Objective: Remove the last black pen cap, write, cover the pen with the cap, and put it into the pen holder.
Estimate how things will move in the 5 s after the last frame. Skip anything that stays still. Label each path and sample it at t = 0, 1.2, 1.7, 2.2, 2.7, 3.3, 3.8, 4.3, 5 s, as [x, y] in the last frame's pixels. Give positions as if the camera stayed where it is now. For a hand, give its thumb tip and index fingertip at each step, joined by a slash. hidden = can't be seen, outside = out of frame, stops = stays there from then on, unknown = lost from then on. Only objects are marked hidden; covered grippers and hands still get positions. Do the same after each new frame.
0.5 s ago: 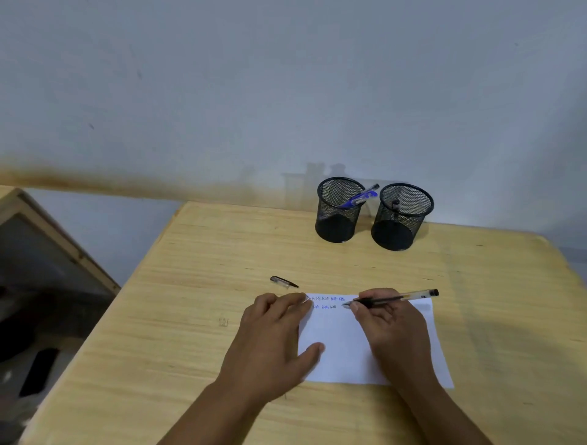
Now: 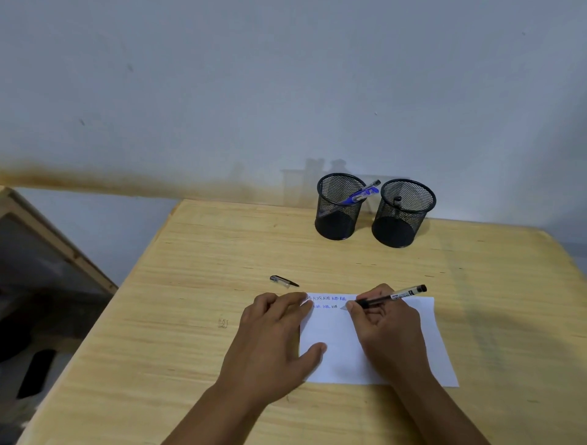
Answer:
black pen with clear barrel: [385, 297] [389, 297] [391, 295] [398, 295] [408, 306] [401, 300] [396, 274] [399, 269] [428, 200]
clear pen cap with black clip: [283, 281] [283, 281] [283, 281] [283, 281] [283, 281] [284, 277] [325, 275] [349, 277] [405, 198]
left hand: [324, 344]/[313, 296] [324, 344]/[312, 299] [323, 343]/[313, 299] [324, 343]/[312, 299] [321, 335]/[313, 294] [285, 279]/[289, 276] [316, 285]/[323, 272] [339, 286]/[343, 277] [413, 227]/[389, 219]
right hand: [350, 301]/[355, 306] [354, 300]/[358, 304] [354, 299]/[359, 303] [360, 298]/[365, 305] [366, 307]/[368, 309] [355, 302]/[360, 301] [348, 281]/[354, 274] [354, 277]/[353, 271] [440, 204]/[430, 205]

